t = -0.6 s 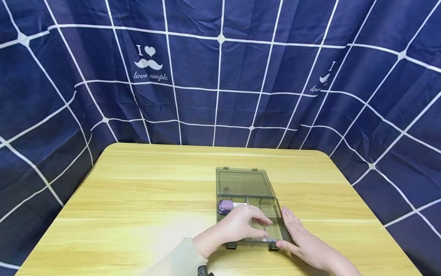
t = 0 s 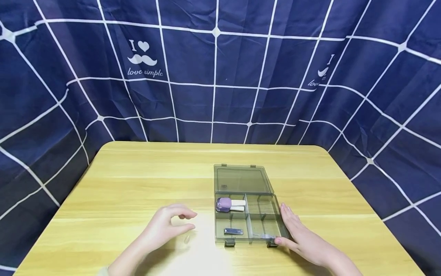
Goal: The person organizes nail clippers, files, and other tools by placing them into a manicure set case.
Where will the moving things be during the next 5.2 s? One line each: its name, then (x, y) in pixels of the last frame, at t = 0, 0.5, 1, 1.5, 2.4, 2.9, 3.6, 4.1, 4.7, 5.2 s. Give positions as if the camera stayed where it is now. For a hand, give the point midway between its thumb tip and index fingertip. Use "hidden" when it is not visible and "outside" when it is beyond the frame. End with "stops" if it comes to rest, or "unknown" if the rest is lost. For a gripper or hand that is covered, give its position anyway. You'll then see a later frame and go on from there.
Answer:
clear false nail tip: (186, 238) hidden hidden hidden (241, 196) (263, 201) (266, 202) (255, 210) stops
left hand: (202, 222) (193, 236) (194, 240) (193, 235) (244, 198) (268, 202) (272, 203) (226, 197) (206, 227) (204, 232)

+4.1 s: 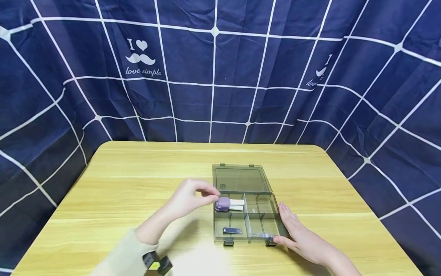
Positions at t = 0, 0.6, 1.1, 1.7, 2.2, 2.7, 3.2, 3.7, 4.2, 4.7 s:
clear false nail tip: hidden hidden hidden hidden hidden (217, 205) (258, 204) (273, 206) (272, 208) hidden
left hand: (225, 199) (205, 228) (204, 233) (204, 233) (203, 230) (221, 205) (262, 202) (277, 205) (276, 207) (275, 210)

